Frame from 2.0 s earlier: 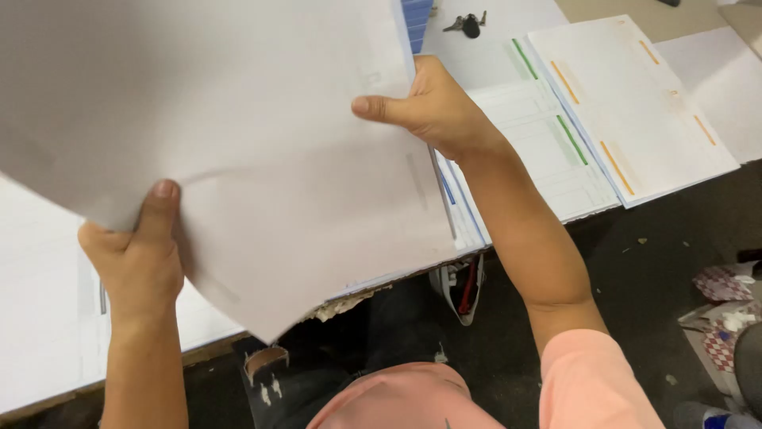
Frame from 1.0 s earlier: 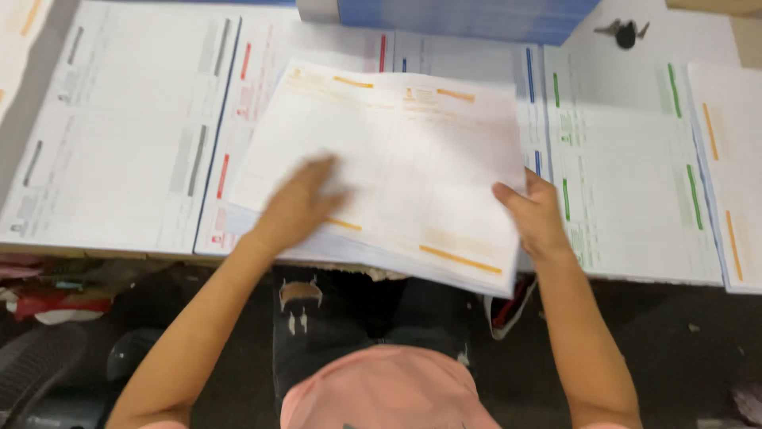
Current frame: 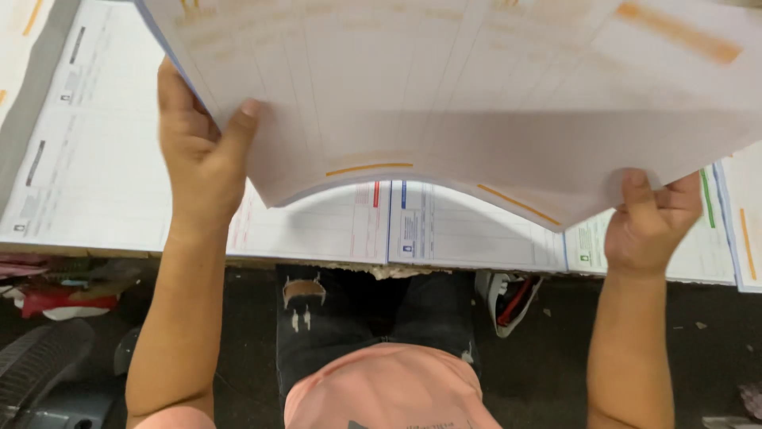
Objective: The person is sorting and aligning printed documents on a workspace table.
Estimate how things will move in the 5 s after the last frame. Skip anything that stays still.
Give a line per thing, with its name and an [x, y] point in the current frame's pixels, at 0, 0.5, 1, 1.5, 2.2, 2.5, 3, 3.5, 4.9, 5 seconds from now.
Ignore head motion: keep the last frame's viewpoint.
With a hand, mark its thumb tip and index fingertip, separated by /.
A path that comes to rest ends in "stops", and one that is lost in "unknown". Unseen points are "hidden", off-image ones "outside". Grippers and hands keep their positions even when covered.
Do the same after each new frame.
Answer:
thick stack of orange-printed forms: [441, 83] [436, 89] [432, 104] [445, 106] [497, 203] [711, 172] outside outside hidden hidden
left hand: [256, 95]/[221, 53] [249, 86]/[236, 58] [250, 86]/[234, 45] [256, 95]/[245, 73] [402, 122]/[391, 116] [654, 45]/[666, 11] [562, 181]/[569, 169] [563, 178]/[566, 170] [8, 165]/outside outside
right hand: [627, 167]/[642, 144] [624, 130]/[647, 98] [640, 113]/[668, 85] [617, 136]/[630, 114] [601, 288]/[593, 278] [721, 302]/[715, 282] outside outside [479, 150]/[484, 133] [474, 151]/[479, 134]

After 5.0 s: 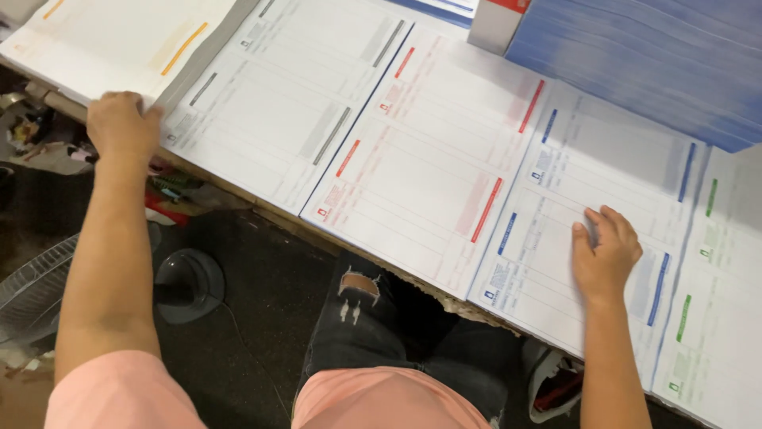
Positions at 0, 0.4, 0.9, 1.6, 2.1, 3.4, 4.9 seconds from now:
thin set of orange-printed forms: [113, 33] [119, 46] [212, 79] [274, 106] [280, 93] [437, 160] [434, 142]
left hand: [160, 111]/[139, 113] [125, 95]/[118, 91] [238, 169]/[259, 155] [274, 211]/[267, 211] [265, 190]/[265, 184] [355, 244]/[369, 228] [190, 122]/[177, 111]
right hand: [575, 229]/[584, 214] [574, 230]/[584, 216] [570, 230]/[579, 217] [571, 227]/[581, 216] [575, 228]/[584, 216] [490, 237]/[519, 202] [414, 232]/[420, 231]

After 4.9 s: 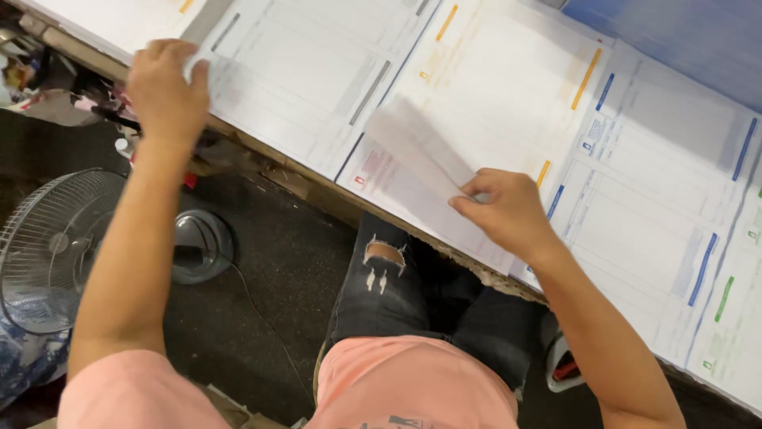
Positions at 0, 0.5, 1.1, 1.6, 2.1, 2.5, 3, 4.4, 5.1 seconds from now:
thin set of orange-printed forms: [494, 101] [494, 100] [497, 98] [510, 129] [613, 163] [610, 176] [655, 174] outside outside
thin set of orange-printed forms: [125, 18] [135, 1] [150, 12] [277, 48] [289, 41] [354, 61] [447, 107] [561, 128] [678, 180]
left hand: [207, 67]/[193, 54] [156, 48]/[150, 51] [85, 1]/[86, 5] [297, 173]/[311, 159] [289, 130]/[285, 126] [354, 107]/[358, 97] [429, 265]/[450, 227] [507, 226]/[535, 220] [573, 292]/[608, 292]
right hand: [455, 201]/[461, 200] [481, 190]/[484, 131] [474, 193]/[468, 162] [488, 238]/[497, 239] [605, 297]/[613, 298] [589, 308]/[599, 300] [642, 311]/[638, 301] outside outside

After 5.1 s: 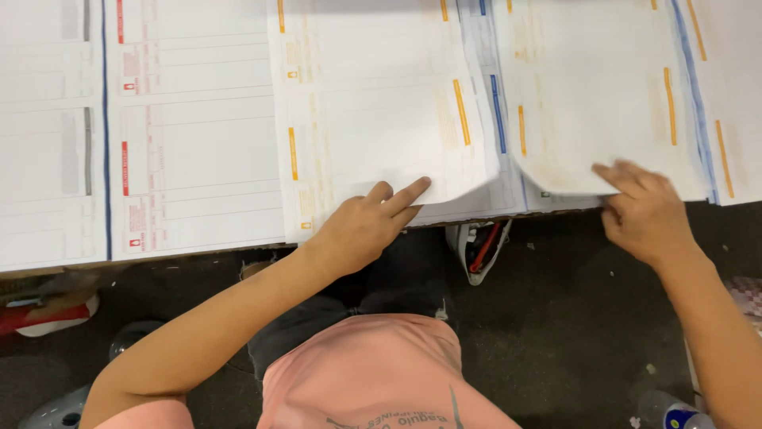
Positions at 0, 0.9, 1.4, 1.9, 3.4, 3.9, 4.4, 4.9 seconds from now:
thin set of orange-printed forms: [595, 66] [613, 74] [675, 68] hidden [570, 75] [585, 82] [588, 62] [583, 60]
thin set of orange-printed forms: [375, 77] [397, 80] [418, 73] [523, 80] hidden hidden hidden hidden
left hand: [387, 224]/[415, 205] [417, 183]/[411, 182] [417, 185]/[448, 159] [506, 226]/[526, 215] [473, 216]/[487, 190] stops
right hand: [617, 200]/[613, 195] [630, 178]/[642, 183] [679, 145]/[684, 136] unknown

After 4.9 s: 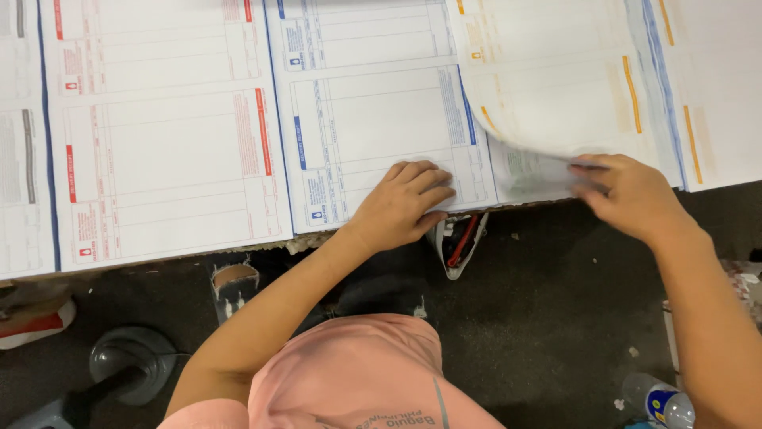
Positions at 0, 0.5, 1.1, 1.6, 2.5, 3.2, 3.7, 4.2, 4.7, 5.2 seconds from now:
thin set of orange-printed forms: [548, 54] [600, 64] [503, 102] [483, 99] [483, 88] [486, 82] [481, 81] [482, 77] [499, 73] [507, 68]
left hand: [438, 217]/[449, 192] [440, 220]/[449, 196] [178, 198]/[160, 172] outside outside outside [20, 283]/[19, 271] outside [10, 285]/outside outside
right hand: [576, 191]/[582, 167] [627, 155]/[630, 150] [541, 206]/[567, 170] [511, 214]/[503, 210] [515, 202]/[508, 200] [522, 201]/[515, 198] [524, 200]/[513, 193] [526, 200]/[516, 191] [537, 197]/[533, 187] [542, 186]/[546, 178]

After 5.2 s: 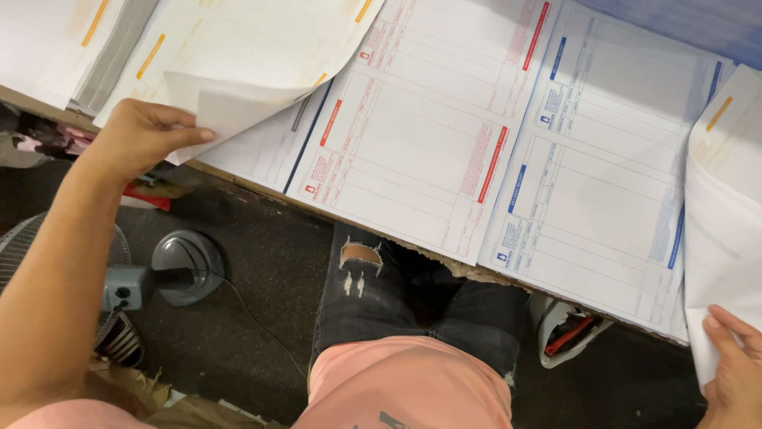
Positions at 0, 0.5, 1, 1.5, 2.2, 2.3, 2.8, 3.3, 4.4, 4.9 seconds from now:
thin set of orange-printed forms: [730, 197] [737, 202] outside outside outside outside outside outside [655, 195] [741, 193]
thin set of orange-printed forms: [244, 48] [308, 70] [423, 98] [436, 94] [574, 163] [593, 156] [614, 156] [631, 174] hidden hidden
left hand: [210, 142]/[198, 138] [343, 171]/[363, 149] [406, 235]/[407, 227] [404, 213]/[403, 204] [576, 301]/[590, 294] [582, 302]/[591, 296] [607, 246]/[605, 239] [611, 308]/[666, 304] [563, 309]/[577, 300] [541, 232]/[556, 203]
right hand: [707, 323]/[713, 317] [700, 324]/[708, 314] [709, 318]/[721, 307] [711, 319]/[723, 308] outside outside outside outside [595, 313]/[603, 305] [708, 291]/[712, 268]

